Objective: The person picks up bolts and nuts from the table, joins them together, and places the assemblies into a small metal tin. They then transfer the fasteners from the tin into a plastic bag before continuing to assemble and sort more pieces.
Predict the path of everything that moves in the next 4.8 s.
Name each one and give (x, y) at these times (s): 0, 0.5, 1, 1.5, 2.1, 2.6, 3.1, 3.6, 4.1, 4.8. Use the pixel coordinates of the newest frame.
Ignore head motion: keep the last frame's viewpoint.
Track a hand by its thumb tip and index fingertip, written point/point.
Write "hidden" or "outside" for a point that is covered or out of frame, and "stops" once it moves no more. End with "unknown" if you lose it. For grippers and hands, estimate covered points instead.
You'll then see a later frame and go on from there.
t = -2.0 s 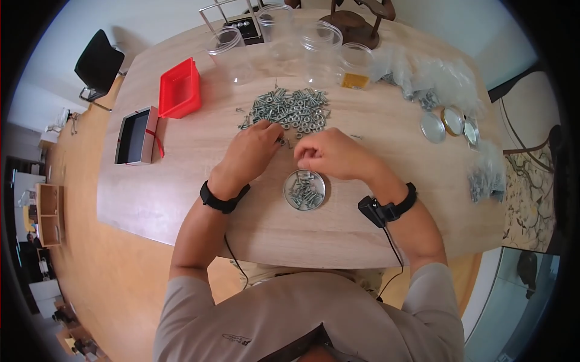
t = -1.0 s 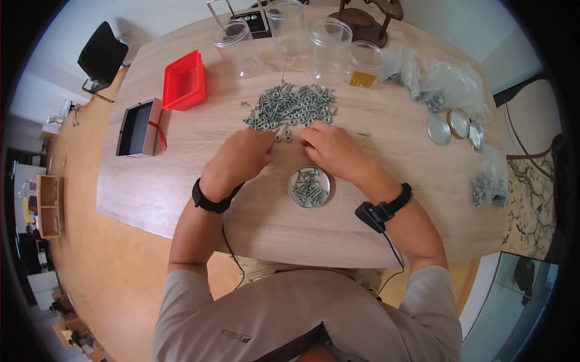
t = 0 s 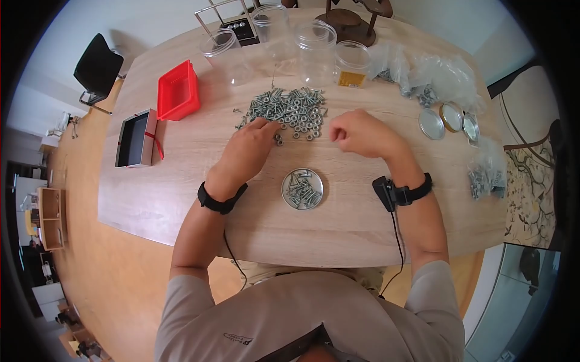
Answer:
left hand: (272, 140)/(278, 128) (268, 139)/(269, 138) (270, 141)/(268, 137) (263, 139)/(264, 136) (255, 138)/(252, 136) (286, 158)/(285, 153) (263, 131)/(267, 114) (267, 136)/(273, 127) (272, 141)/(278, 126) (265, 131)/(266, 125)
right hand: (341, 144)/(337, 139) (321, 125)/(318, 116) (325, 120)/(324, 114) (326, 125)/(327, 120) (323, 133)/(321, 126) (329, 124)/(328, 118) (308, 155)/(301, 148) (315, 126)/(310, 114) (313, 126)/(314, 118) (311, 143)/(304, 137)

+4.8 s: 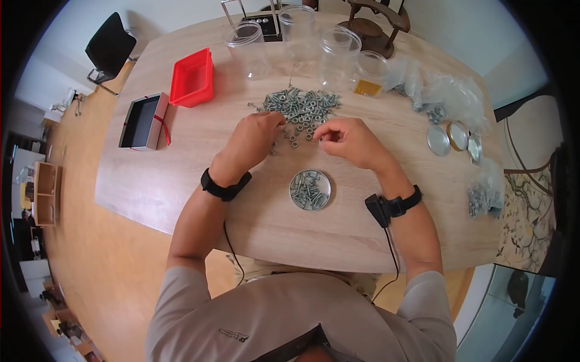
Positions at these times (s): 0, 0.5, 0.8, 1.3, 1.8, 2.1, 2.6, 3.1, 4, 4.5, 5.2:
small silver bolt: hidden (320, 169) (328, 220) (328, 220) hidden hidden hidden hidden hidden hidden hidden
left hand: (280, 128)/(281, 122) (276, 120)/(274, 115) (295, 143)/(296, 138) (302, 166)/(308, 154) (335, 246)/(341, 238) (296, 164)/(301, 145) (284, 123)/(288, 106) (287, 117)/(288, 115) (280, 121)/(280, 115) (284, 115)/(281, 113) (312, 169)/(307, 168)
right hand: (324, 145)/(318, 139) (323, 171)/(318, 166) (320, 146)/(321, 144) (335, 120)/(336, 121) (342, 112)/(341, 113) (338, 117)/(336, 110) (323, 128)/(317, 111) (336, 121)/(331, 112) (320, 162)/(315, 160) (327, 128)/(323, 120) (324, 131)/(326, 123)

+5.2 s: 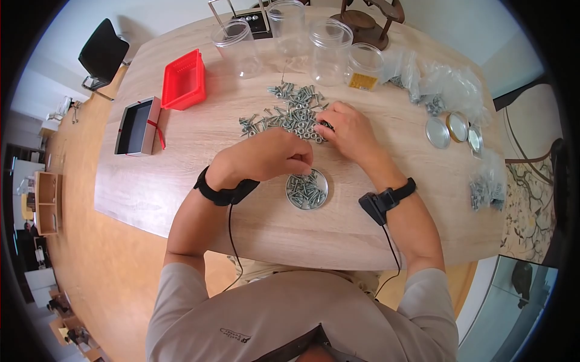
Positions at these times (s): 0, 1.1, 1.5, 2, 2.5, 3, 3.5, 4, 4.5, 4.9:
round silver metal tin lid: (306, 188) (306, 188) (306, 188) (306, 188) (306, 188) (306, 188) (306, 188) (306, 188) (307, 188) (309, 173)
left hand: (307, 168)/(302, 167) (287, 129)/(285, 124) (284, 126)/(285, 122) (283, 126)/(284, 125) (279, 118)/(278, 115) (299, 167)/(300, 164) (287, 128)/(285, 126) (305, 169)/(304, 164) (301, 165)/(297, 166) (297, 154)/(294, 152)
right hand: (319, 128)/(320, 119) (337, 115)/(335, 111) (339, 112)/(337, 108) (344, 117)/(341, 116) (320, 159)/(317, 158) (347, 123)/(344, 121) (342, 122)/(343, 122) (342, 125)/(344, 128) (346, 126)/(348, 126) (347, 125)/(347, 120)

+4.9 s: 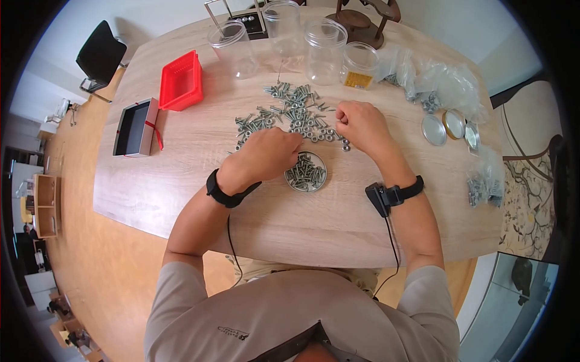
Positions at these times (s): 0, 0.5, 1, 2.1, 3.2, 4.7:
small clear plastic bag: hidden hidden hidden (483, 156) (472, 132) (351, 158)
left hand: (293, 153)/(290, 151) (289, 148)/(288, 146) (291, 146)/(289, 144) (290, 145)/(288, 142) (291, 146)/(289, 143) (327, 145)/(321, 149)
right hand: (342, 123)/(343, 118) (318, 153)/(318, 145) (344, 145)/(347, 138) (484, 152)/(488, 152) (480, 106)/(479, 102) (377, 164)/(375, 154)

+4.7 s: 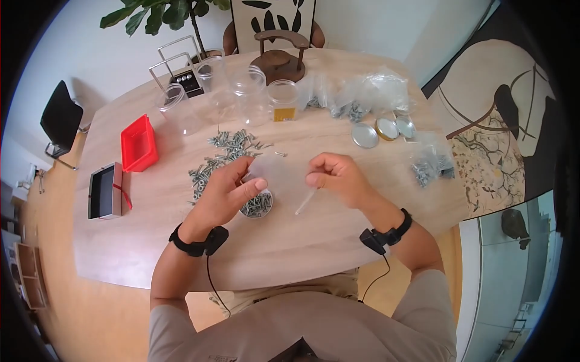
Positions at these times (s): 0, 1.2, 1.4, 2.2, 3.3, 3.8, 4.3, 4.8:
round silver metal tin lid: (256, 202) hidden hidden (255, 197) (265, 190) (259, 189) (261, 178) (255, 176)
small clear plastic bag: (284, 181) (289, 196) (295, 192) (301, 171) (300, 210) (293, 211) (290, 203) (277, 207)
left hand: (260, 175)/(257, 180) (275, 204)/(278, 192) (278, 205)/(284, 197) (239, 185)/(238, 185) (249, 182)/(249, 180) (246, 171)/(245, 171) (260, 163)/(270, 169) (256, 169)/(255, 170)
right hand: (308, 179)/(305, 172) (305, 189)/(299, 184) (310, 180)/(305, 179) (316, 163)/(318, 161) (285, 176)/(284, 186) (277, 182)/(270, 185) (279, 171)/(272, 173) (274, 176)/(273, 180)

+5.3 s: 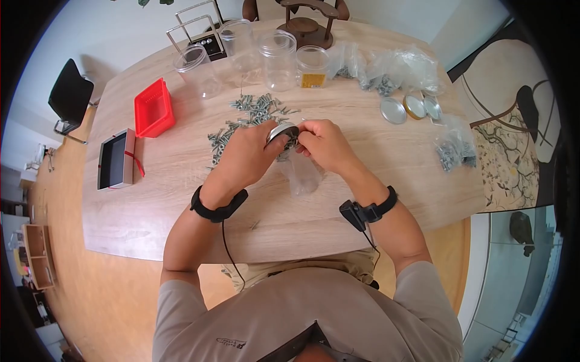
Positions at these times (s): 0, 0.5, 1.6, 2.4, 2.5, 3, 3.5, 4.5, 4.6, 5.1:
round silver metal tin lid: (283, 138) (275, 129) (277, 125) (267, 120) (272, 122) (271, 125) (279, 138) (287, 179) stops
small clear plastic bag: (300, 170) (286, 165) (283, 159) (269, 147) (281, 157) (336, 155) (422, 145) (419, 139) stops
left hand: (283, 140)/(274, 136) (274, 136)/(265, 129) (267, 129)/(263, 122) (259, 123)/(253, 121) (264, 125)/(258, 125) (268, 122)/(264, 116) (277, 135)/(271, 121) (240, 125)/(245, 112) (246, 130)/(252, 115) (244, 132)/(245, 126)
right hand: (299, 136)/(294, 140) (293, 132)/(285, 133) (292, 153)/(291, 148) (266, 175)/(274, 160) (278, 149)/(286, 136) (354, 138)/(355, 144) (437, 127)/(436, 132) (309, 140)/(304, 121) (313, 132)/(307, 113) (304, 127)/(301, 121)

